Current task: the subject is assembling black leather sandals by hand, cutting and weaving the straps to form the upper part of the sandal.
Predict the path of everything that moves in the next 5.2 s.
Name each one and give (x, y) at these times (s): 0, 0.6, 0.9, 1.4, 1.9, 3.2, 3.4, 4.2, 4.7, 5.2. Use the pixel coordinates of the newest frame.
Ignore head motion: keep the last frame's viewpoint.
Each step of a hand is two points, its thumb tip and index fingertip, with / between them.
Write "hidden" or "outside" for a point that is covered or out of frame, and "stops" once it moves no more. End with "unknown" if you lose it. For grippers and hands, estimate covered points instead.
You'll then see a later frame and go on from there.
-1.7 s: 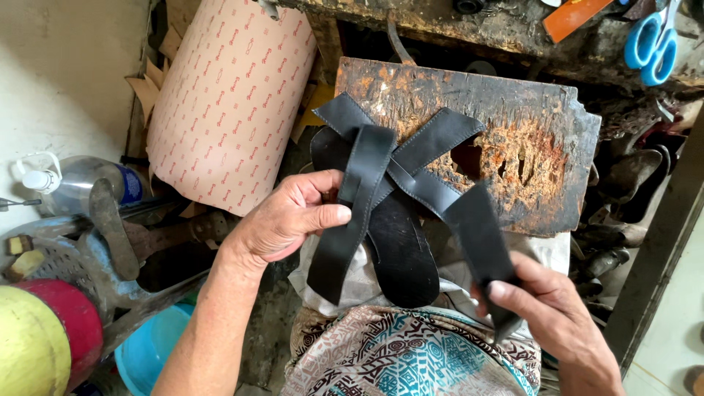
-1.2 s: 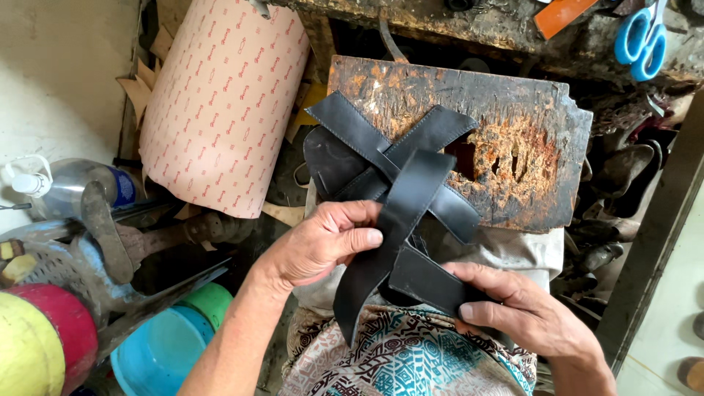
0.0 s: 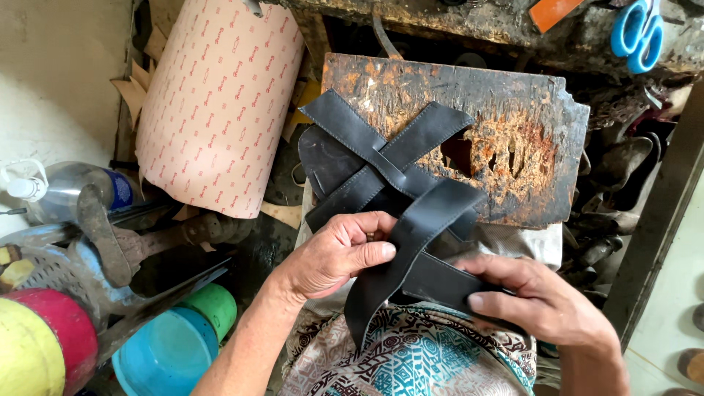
black leather strap with slit: (405, 251) (420, 264) (419, 263) (424, 251) (431, 251) (432, 241) (426, 238) (430, 242) (441, 249) (454, 241)
black leather strap: (456, 289) (458, 303) (457, 293) (460, 288) (457, 300) (484, 267) (481, 262) (456, 263) (429, 247) (437, 239)
left hand: (394, 252)/(411, 243) (410, 265)/(431, 257) (406, 265)/(427, 255) (404, 257)/(423, 226) (423, 254)/(418, 253) (412, 228)/(408, 234) (407, 222)/(405, 228) (410, 211)/(407, 219) (378, 189)/(377, 198) (364, 191)/(358, 172)
right hand: (473, 303)/(448, 275) (441, 285)/(430, 280) (449, 271)/(446, 279) (451, 265)/(443, 265) (460, 248)/(446, 263) (399, 319)/(438, 331) (397, 292)/(428, 316) (474, 287)/(469, 254) (460, 228)/(465, 245) (475, 218)/(472, 226)

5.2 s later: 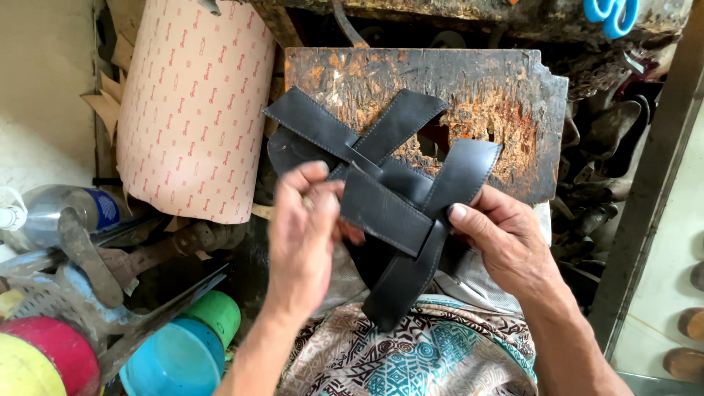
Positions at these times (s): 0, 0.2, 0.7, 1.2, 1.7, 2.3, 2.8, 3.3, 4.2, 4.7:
black leather strap with slit: (433, 233) (438, 225) (425, 223) (407, 199) (374, 170) (351, 160) (349, 151) (355, 145) (418, 169) (479, 153)
black leather strap: (416, 233) (418, 224) (414, 221) (390, 199) (366, 170) (347, 157) (363, 149) (370, 151) (411, 158) (485, 134)
left hand: (327, 195)/(324, 173) (392, 285)/(377, 231) (376, 268)/(379, 251) (332, 244)/(347, 223) (351, 227)/(326, 187) (326, 215)/(297, 179) (327, 195)/(294, 158) (332, 196)/(298, 159) (393, 221)/(368, 173) (399, 148)/(389, 104)
right hand: (453, 208)/(451, 216) (457, 207)/(459, 218) (453, 213)/(437, 199) (432, 241)/(453, 226) (388, 226)/(404, 158) (395, 207)/(398, 143) (411, 194)/(429, 131) (411, 201)/(426, 142) (423, 211)/(435, 153) (482, 178)/(516, 131)

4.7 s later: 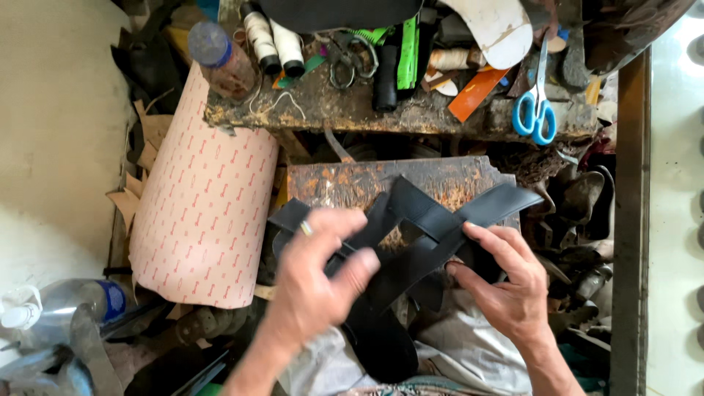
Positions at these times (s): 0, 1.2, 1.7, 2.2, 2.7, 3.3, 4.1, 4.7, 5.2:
black leather strap with slit: (445, 244) (451, 243) (478, 267) (454, 268) (460, 259) stops
black leather strap: (448, 229) (448, 231) (480, 248) (455, 252) (457, 245) (457, 245) (464, 252) stops
glossy black leather insole: (341, 11) outside (345, 295) (344, 363) (340, 366) (335, 362) (336, 349) (349, 344) (346, 349)
left hand: (371, 258)/(364, 220) outside (295, 245)/(294, 266) (310, 294)/(309, 322) (306, 293)/(291, 335) (297, 289)/(287, 335) (305, 289)/(298, 325) (320, 319)/(328, 312) (307, 302)/(323, 288)
right hand: (452, 264)/(471, 226) (451, 264)/(469, 230) (484, 283)/(501, 247) (464, 285)/(468, 249) (467, 275)/(470, 244) (469, 274)/(472, 243) (471, 282)/(489, 254) (392, 281)/(383, 280) (395, 284)/(384, 288)

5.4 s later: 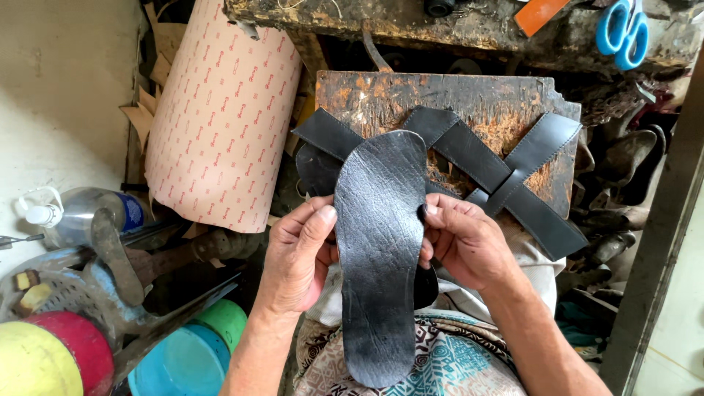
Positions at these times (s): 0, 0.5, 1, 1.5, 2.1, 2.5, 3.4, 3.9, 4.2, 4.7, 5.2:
black leather strap with slit: (507, 186) (507, 186) (507, 186) (507, 186) (507, 186) (507, 186) (523, 193) (553, 193) (594, 179) (584, 181) (508, 188)
black leather strap: (506, 185) (506, 185) (506, 185) (506, 185) (506, 185) (506, 185) (512, 181) (546, 175) (584, 163) (572, 161) (484, 178)
glossy black leather insole: (380, 256) (379, 257) (363, 262) (362, 266) (382, 231) (380, 223) (380, 222) (381, 224) (382, 224) (382, 211) (369, 185)
left hand: (332, 213)/(348, 202) (334, 209)/(349, 200) (317, 210)/(336, 203) (340, 249)/(349, 230) (358, 225)/(366, 197) (357, 221)/(363, 190) (351, 211)/(360, 188) (353, 211)/(366, 187) (353, 212)/(367, 191) (355, 210)/(331, 171) (449, 248)/(430, 204)
right hand: (428, 211)/(415, 216) (431, 222)/(419, 218) (414, 232)/(402, 224) (406, 244)/(393, 227) (496, 263)/(496, 238) (546, 208)/(564, 190) (521, 214)/(554, 184) (556, 217)/(590, 188) (588, 205)/(641, 181) (581, 215)/(634, 173) (514, 231)/(545, 181)

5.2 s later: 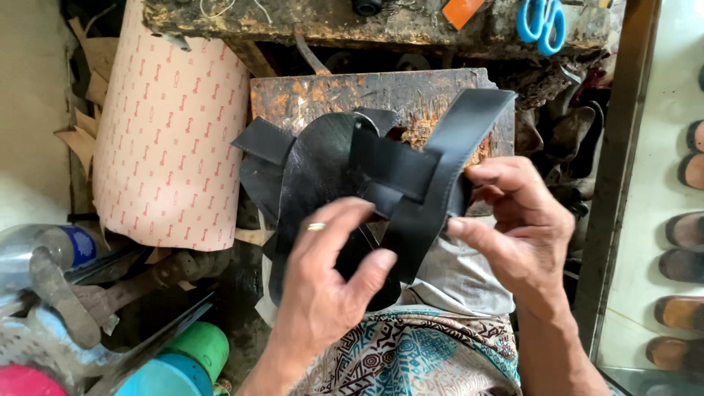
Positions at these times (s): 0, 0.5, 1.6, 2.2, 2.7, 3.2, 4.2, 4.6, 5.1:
black leather strap with slit: (440, 185) (397, 211) (395, 224) (398, 226) (399, 228) (399, 228) (388, 229) (390, 230) (372, 235)
black leather strap: (420, 176) (412, 215) (405, 219) (401, 220) (400, 222) (399, 222) (397, 229) (394, 222) (416, 247)
left hand: (385, 253)/(369, 209) (369, 244)/(370, 215) (359, 235)/(375, 221) (351, 241)/(369, 230) (349, 243)/(368, 232) (348, 238)/(366, 229) (349, 232)/(355, 225) (357, 231)/(363, 224) (333, 234)/(341, 239)
right hand: (452, 226)/(475, 174) (448, 222)/(424, 204) (444, 219)/(425, 208) (446, 232)/(430, 218) (447, 235)/(432, 221) (446, 233)/(433, 220) (443, 246)/(432, 228) (432, 246)/(423, 220) (455, 268)/(434, 235)

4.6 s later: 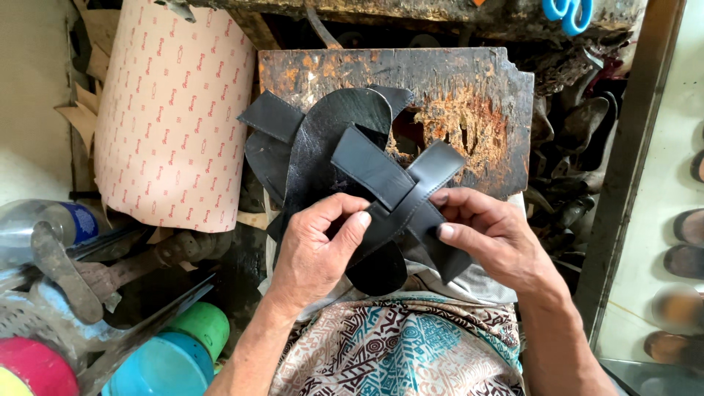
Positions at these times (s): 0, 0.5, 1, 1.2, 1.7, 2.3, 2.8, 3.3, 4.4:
black leather strap with slit: (400, 211) (382, 216) (408, 222) (404, 221) (426, 242) (432, 248) (455, 276) (428, 272) (412, 288)
black leather strap: (406, 202) (428, 230) (463, 231) (453, 228) (455, 260) (454, 272) (473, 306) (458, 294) (445, 233)
left hand: (367, 212)/(373, 204) (341, 214)/(349, 219) (368, 225)/(379, 223) (367, 223)/(375, 226) (405, 232)/(418, 239) (404, 259)/(414, 281) (434, 292)/(413, 304) (412, 279)/(430, 279) (414, 267)/(399, 272)
right hand: (442, 230)/(433, 203) (465, 253)/(444, 219) (501, 238)/(472, 218) (471, 244)/(446, 210) (449, 255)/(438, 257) (452, 265)/(439, 261) (470, 298)/(479, 304) (454, 282)/(450, 278) (465, 230)/(460, 230)

